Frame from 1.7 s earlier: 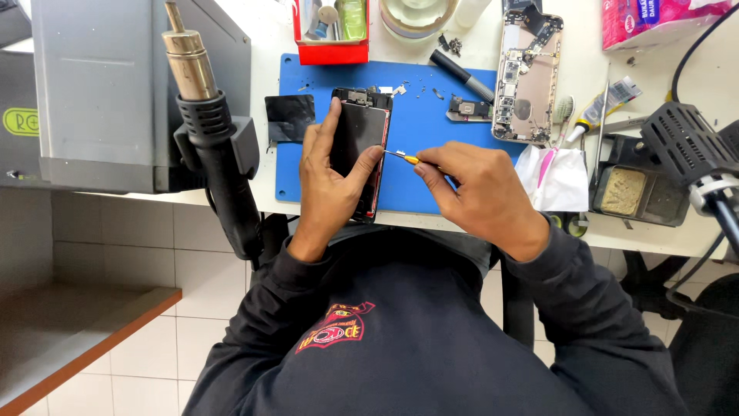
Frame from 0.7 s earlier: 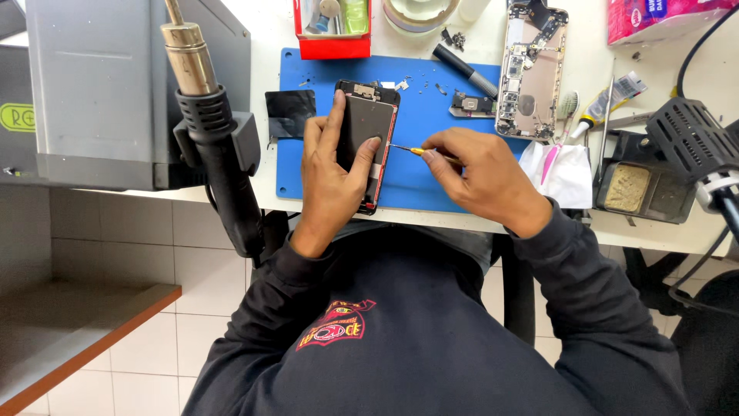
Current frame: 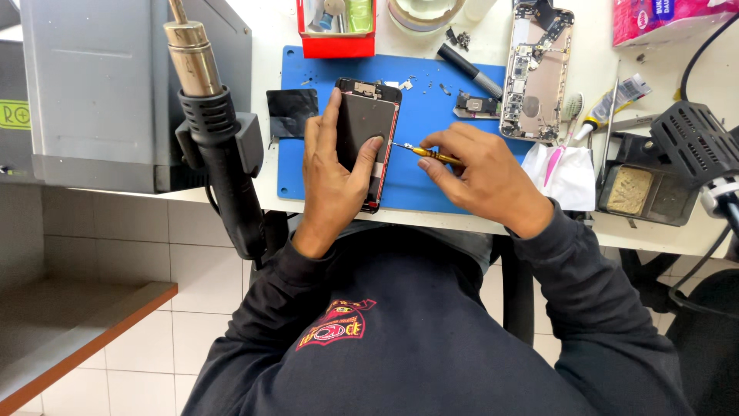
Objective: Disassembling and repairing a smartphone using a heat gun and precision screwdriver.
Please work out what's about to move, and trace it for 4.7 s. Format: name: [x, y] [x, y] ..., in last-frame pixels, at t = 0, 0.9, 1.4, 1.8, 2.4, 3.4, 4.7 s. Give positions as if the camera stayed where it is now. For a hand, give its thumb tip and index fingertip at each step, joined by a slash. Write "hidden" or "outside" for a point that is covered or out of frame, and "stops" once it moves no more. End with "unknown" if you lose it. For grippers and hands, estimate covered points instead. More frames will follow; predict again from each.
black phone display assembly: [363, 144] [367, 146] [369, 145] [364, 147] [388, 160] [380, 165] [388, 154]
gold precision screwdriver: [441, 158] [443, 158] [443, 158] [449, 157] [465, 148] [414, 127] [463, 132]
left hand: [375, 140]/[335, 88] [381, 141]/[345, 91] [383, 141]/[347, 91] [379, 143]/[342, 92] [406, 171]/[397, 114] [367, 96]/[370, 102] [420, 185]/[413, 138]
right hand: [425, 158]/[421, 151] [428, 159]/[424, 151] [425, 160]/[424, 148] [435, 159]/[432, 151] [445, 145]/[443, 138] [404, 126]/[398, 113] [456, 126]/[449, 113]

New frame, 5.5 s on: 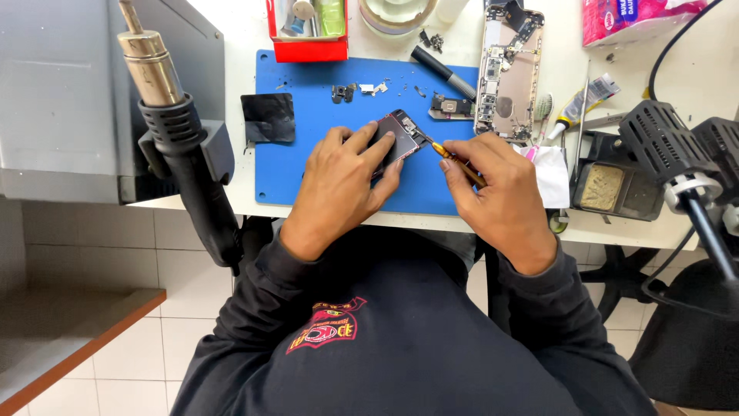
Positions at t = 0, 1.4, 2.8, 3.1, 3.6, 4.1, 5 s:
gold precision screwdriver: [460, 164] [457, 174] [450, 163] [450, 158] stops
left hand: [402, 163]/[393, 138] [399, 161]/[397, 135] [399, 165]/[380, 139] [400, 165]/[376, 138] [399, 170]/[366, 120] [401, 166]/[362, 126] [400, 163]/[361, 128]
right hand: [447, 156]/[443, 146] [447, 167]/[442, 162] [433, 157]/[443, 155] [432, 156]/[442, 153] [432, 157]/[439, 156] [438, 155]/[439, 156] [432, 162]/[437, 149]

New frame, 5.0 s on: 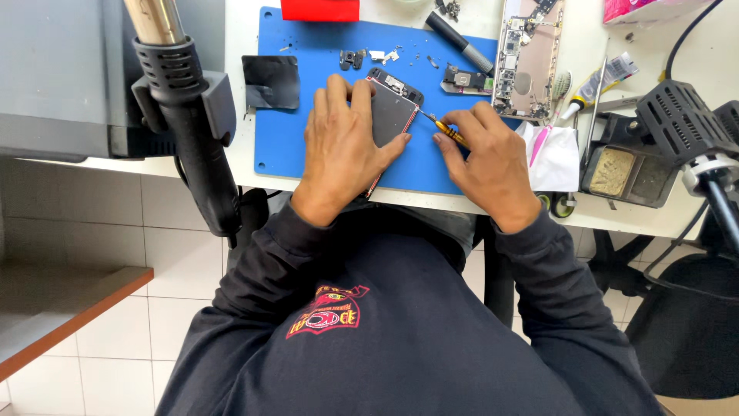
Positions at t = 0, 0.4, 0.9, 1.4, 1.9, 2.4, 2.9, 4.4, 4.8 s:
black phone display assembly: [379, 129] [376, 129] [373, 129] [368, 132] [368, 132] [377, 123] [386, 117] [373, 45] [371, 45]
gold precision screwdriver: [454, 135] [454, 136] [444, 126] [425, 110] [424, 107] [432, 106] [454, 97] [443, 104] [442, 104]
left hand: [407, 137]/[368, 97] [399, 143]/[368, 102] [401, 102]/[399, 101] [345, 57]/[347, 65] [321, 55]/[324, 56] [391, 140]/[346, 100] [398, 170]/[343, 76] [413, 92]/[344, 30] [417, 100]/[342, 32]
right hand: [440, 137]/[446, 124] [439, 135]/[447, 126] [428, 123]/[430, 116] [411, 109]/[412, 101] [412, 108]/[412, 99] [420, 100]/[421, 93] [447, 104]/[441, 98] [422, 124]/[427, 82] [425, 121]/[429, 80]

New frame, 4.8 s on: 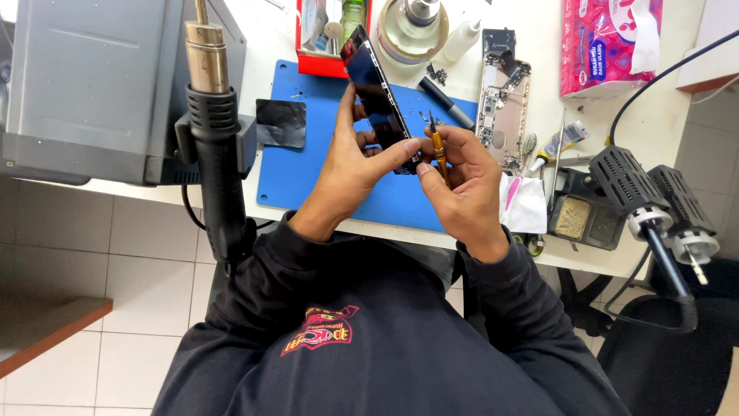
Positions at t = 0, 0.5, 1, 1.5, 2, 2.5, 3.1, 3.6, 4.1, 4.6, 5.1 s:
black phone display assembly: [379, 99] [384, 103] [372, 94] [371, 96] [377, 97] [380, 99] [376, 100] [372, 101] [360, 99] [381, 176] [380, 183]
gold precision screwdriver: [439, 153] [439, 154] [448, 178] [445, 180] [443, 178] [443, 177] [440, 174] [438, 173] [438, 175] [471, 156] [443, 150]
left hand: [419, 148]/[353, 86] [419, 142]/[351, 83] [407, 140]/[331, 71] [406, 143]/[331, 71] [406, 146]/[331, 65] [406, 149]/[336, 65] [403, 149]/[331, 68] [400, 148]/[328, 68] [389, 147]/[312, 70] [363, 213]/[379, 131] [362, 218]/[379, 158]
right hand: [423, 166]/[429, 132] [425, 168]/[431, 138] [437, 180]/[434, 166] [436, 181]/[430, 167] [435, 175]/[428, 168] [436, 175]/[432, 171] [432, 178]/[433, 165] [425, 176]/[428, 158] [429, 176]/[429, 172] [458, 157]/[459, 147] [431, 150]/[432, 142]

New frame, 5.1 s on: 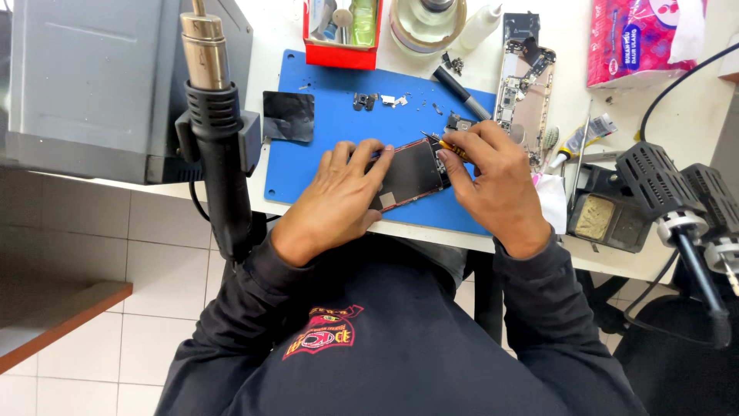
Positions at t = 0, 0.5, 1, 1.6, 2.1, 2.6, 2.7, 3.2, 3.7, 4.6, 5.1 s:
black phone display assembly: [389, 181] [392, 179] [392, 179] [392, 179] [395, 170] [376, 169] stops
gold precision screwdriver: [455, 149] [433, 151] [427, 151] [429, 149] [473, 138] [488, 173] [487, 174] [487, 159] [472, 165] [468, 164] [448, 177]
left hand: [370, 218]/[388, 156] [402, 131]/[400, 133] [352, 93]/[356, 104] [339, 89]/[343, 96] [429, 195]/[415, 149] [399, 201]/[412, 165] [402, 201]/[416, 168] [398, 192]/[422, 182] [392, 195]/[420, 186] stops
right hand: [443, 149]/[443, 141] [424, 148]/[423, 139] [417, 150]/[415, 142] [417, 147]/[416, 139] [474, 136]/[464, 122] [484, 171]/[478, 173] [479, 173]/[476, 176] [475, 155]/[483, 153] [458, 161]/[475, 154] [455, 161]/[470, 155] [429, 173]/[446, 154]

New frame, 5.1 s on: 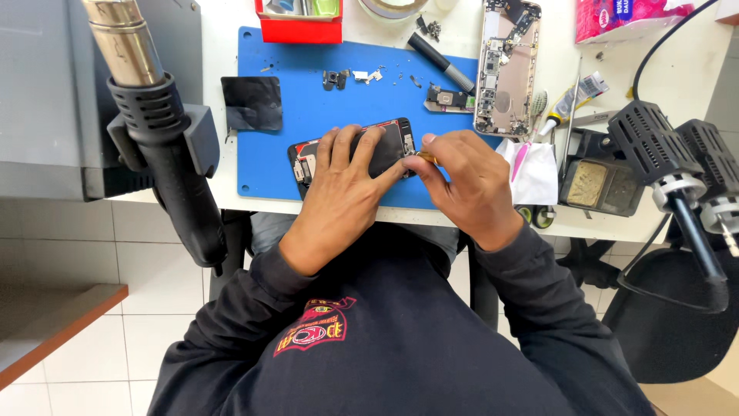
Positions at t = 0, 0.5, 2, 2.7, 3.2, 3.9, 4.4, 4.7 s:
gold precision screwdriver: [428, 157] [420, 157] [433, 146] [436, 144] [437, 142] [460, 124] [444, 99] [438, 95]
left hand: [372, 179]/[402, 165] [374, 179]/[401, 167] [385, 181]/[393, 160] [384, 180]/[392, 160] [384, 180]/[394, 160] [390, 171]/[384, 152] [384, 140]/[379, 136] [365, 126]/[361, 126]
right hand: [408, 155]/[424, 133] [423, 161]/[419, 145] [422, 155]/[426, 123] [431, 149]/[444, 106] [420, 154]/[442, 110] [450, 124]/[499, 72] [441, 93]/[487, 42] [438, 87]/[480, 40]

